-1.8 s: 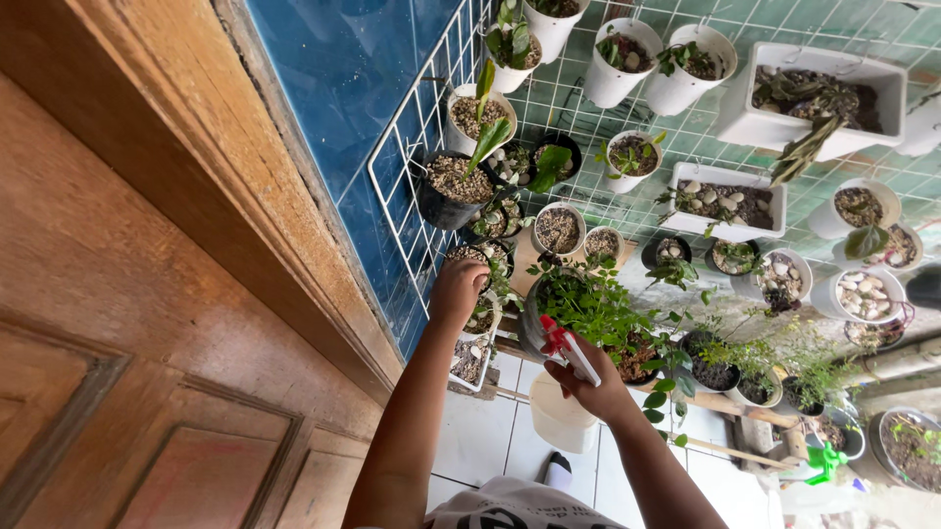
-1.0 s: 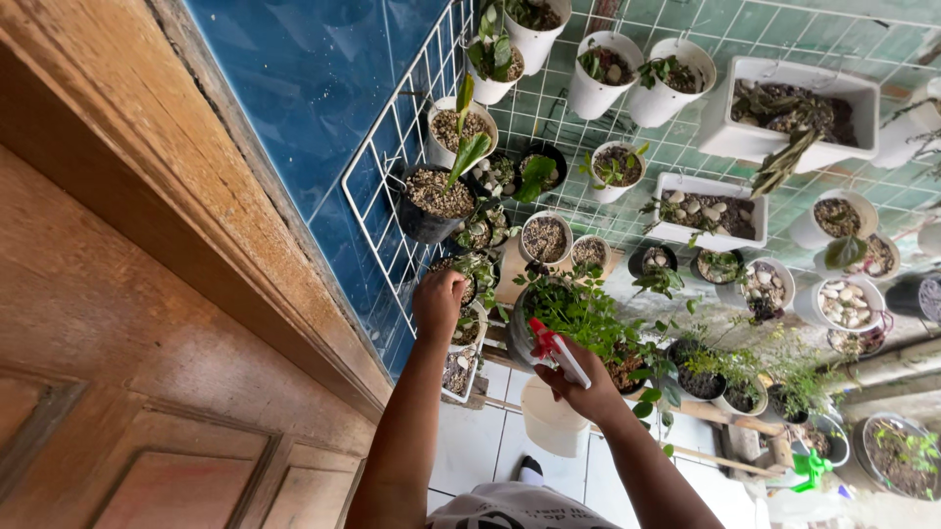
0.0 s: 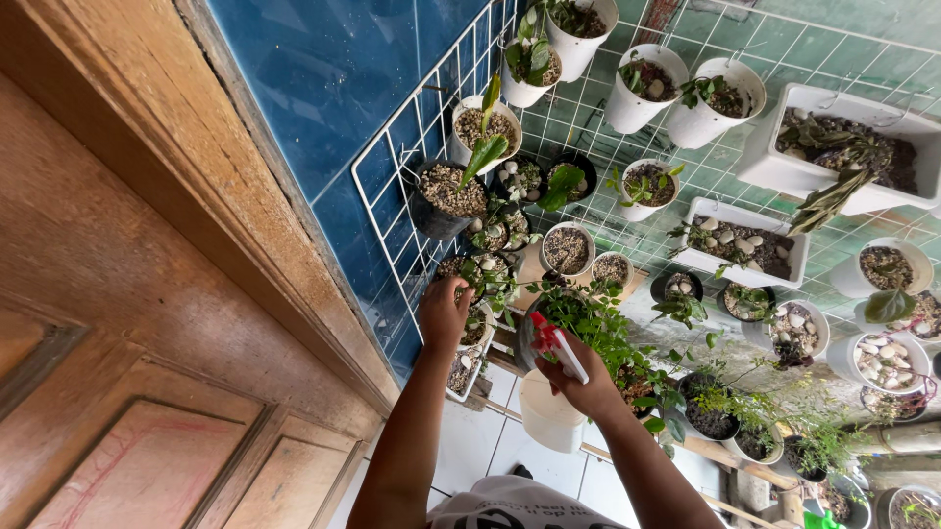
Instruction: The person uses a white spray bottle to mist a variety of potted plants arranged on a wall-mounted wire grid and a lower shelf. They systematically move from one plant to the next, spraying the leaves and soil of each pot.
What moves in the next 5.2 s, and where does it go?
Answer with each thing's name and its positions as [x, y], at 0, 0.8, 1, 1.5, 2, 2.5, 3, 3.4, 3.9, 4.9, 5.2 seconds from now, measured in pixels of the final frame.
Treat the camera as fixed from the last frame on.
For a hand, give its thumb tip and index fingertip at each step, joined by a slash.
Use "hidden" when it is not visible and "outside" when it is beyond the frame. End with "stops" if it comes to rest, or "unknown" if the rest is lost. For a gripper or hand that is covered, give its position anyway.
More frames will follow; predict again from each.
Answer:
white spray bottle with red nozzle: [554, 392] [582, 383] [585, 380] [582, 401] [579, 402] [577, 405] [564, 426] [548, 432] [543, 439] [547, 425] [542, 429]
left hand: [470, 288]/[462, 285] [504, 273]/[508, 261] [500, 284]/[512, 269] [533, 291]/[530, 278] [528, 290]/[527, 285] [513, 285]/[510, 273] [455, 315]/[457, 305] [470, 338]/[470, 331] [468, 331]/[464, 320] [469, 312]/[468, 318] [469, 316]/[467, 312]
right hand: [540, 363]/[539, 339] [578, 350]/[577, 334] [578, 347]/[580, 336] [571, 368]/[570, 349] [566, 370]/[565, 351] [561, 374]/[563, 362] [543, 383]/[546, 376] [527, 390]/[531, 379] [523, 406]/[526, 381] [527, 393]/[532, 372] [524, 398]/[531, 375]

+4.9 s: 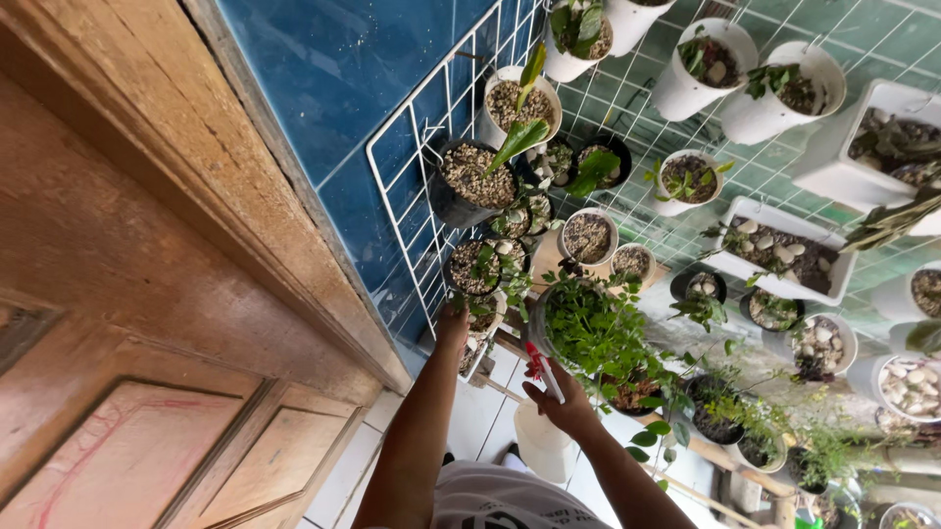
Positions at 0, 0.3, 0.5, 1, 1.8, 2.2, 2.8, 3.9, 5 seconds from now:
white spray bottle with red nozzle: [544, 419] [538, 423] [528, 432] [520, 437] [522, 437] [524, 441] [523, 443] [519, 441] [533, 441]
left hand: [469, 294]/[468, 300] [469, 299]/[467, 294] [469, 302]/[468, 298] [472, 304]/[470, 305] [462, 312]/[452, 294] [442, 301]/[450, 297] [464, 315]/[463, 303] [439, 301]/[458, 303] [461, 302]/[457, 298]
right hand: [525, 386]/[532, 363] [522, 391]/[530, 366] [514, 400]/[520, 382] [499, 408]/[507, 388] [505, 410]/[509, 394] [505, 418]/[509, 398] [503, 420]/[509, 405] [497, 420]/[504, 402] [515, 415]/[526, 393]

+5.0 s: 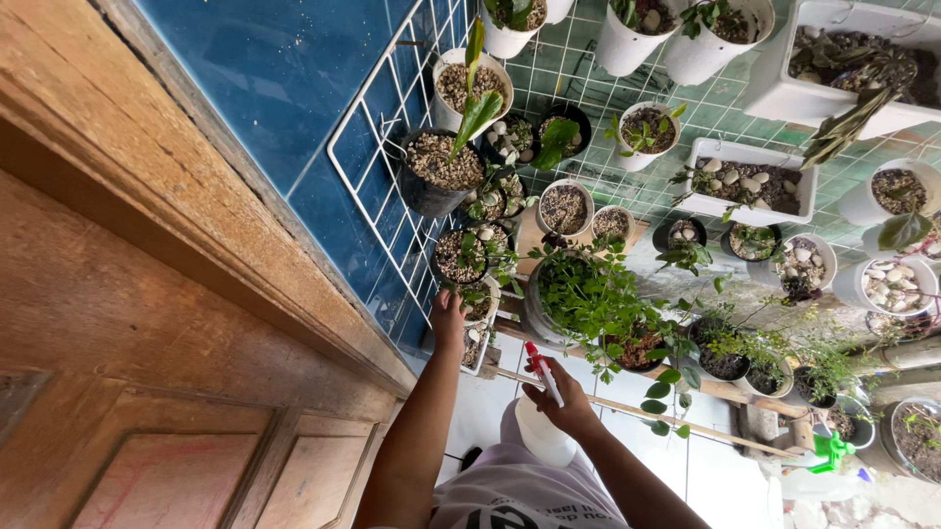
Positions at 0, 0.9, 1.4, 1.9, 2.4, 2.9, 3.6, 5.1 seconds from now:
left hand: [455, 290]/[449, 287] [494, 272]/[486, 263] [486, 284]/[482, 272] [461, 292]/[466, 283] [470, 300]/[467, 284] [483, 307]/[466, 284] [488, 314]/[473, 291] [482, 316]/[482, 304]

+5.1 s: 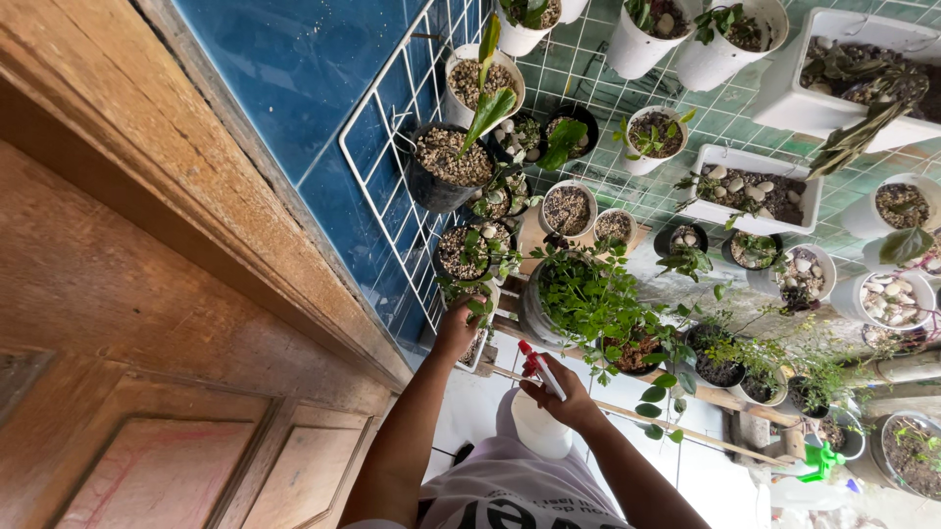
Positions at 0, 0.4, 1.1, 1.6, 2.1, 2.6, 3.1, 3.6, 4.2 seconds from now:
left hand: [483, 315]/[484, 302] [479, 319]/[482, 302] [484, 313]/[481, 301] [489, 308]/[485, 299] [486, 310]/[488, 304] [480, 298]/[478, 293] [479, 292]/[475, 287] [493, 293]/[487, 283] [439, 297]/[453, 290]

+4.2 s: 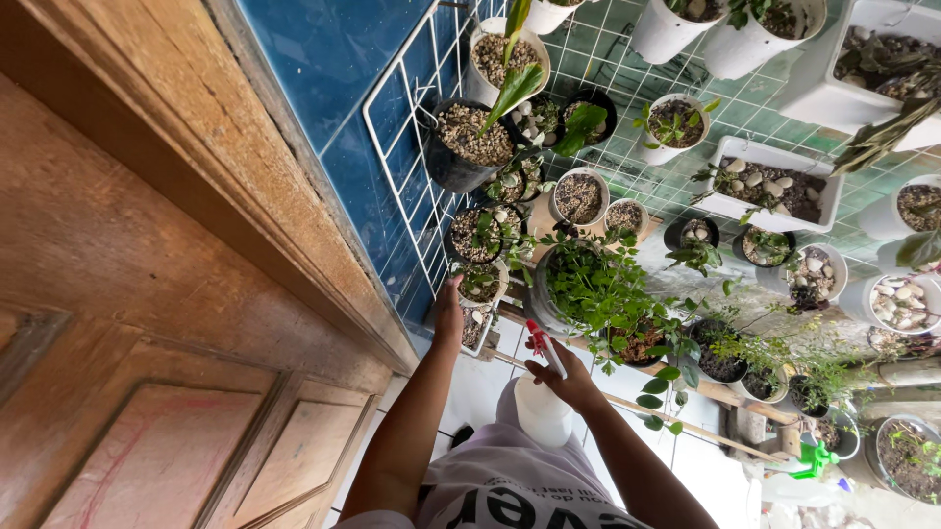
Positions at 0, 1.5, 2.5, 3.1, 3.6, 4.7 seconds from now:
white spray bottle with red nozzle: [543, 389] [547, 387] [547, 394] [556, 392] [557, 391] [598, 418]
left hand: [448, 281]/[462, 274] [447, 278]/[463, 274] [446, 280]/[461, 276] [447, 277]/[458, 272] [453, 279]/[466, 277] [546, 304]/[551, 305]
right hand: [528, 365]/[530, 340] [533, 358]/[533, 345] [535, 364]/[537, 346] [549, 365]/[553, 348] [550, 362]/[552, 346] [600, 389]/[606, 382]

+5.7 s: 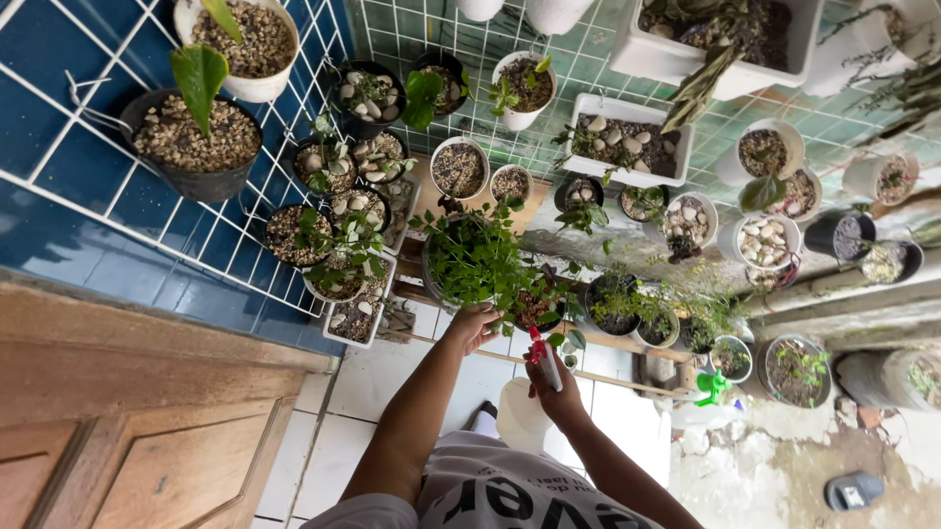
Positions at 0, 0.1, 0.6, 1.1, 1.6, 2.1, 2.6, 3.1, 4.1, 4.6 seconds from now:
white spray bottle with red nozzle: [529, 397] [532, 397] [525, 403] [511, 404] [507, 399] [507, 396] [519, 391] [535, 388] [538, 394] [539, 397]
left hand: [497, 311]/[498, 303] [502, 309]/[498, 301] [469, 285]/[505, 298] [463, 279]/[499, 294] [454, 265]/[478, 277] [454, 261]/[488, 275] [454, 258]/[492, 271] [456, 254]/[486, 260] stops
right hand: [527, 364]/[527, 354] [530, 368]/[534, 352] [520, 370]/[524, 361] [499, 369]/[509, 361] [494, 366]/[505, 354] [493, 368]/[501, 348] [517, 368]/[514, 352] [528, 353]/[532, 349] [532, 359]/[537, 353] [533, 363]/[537, 357]

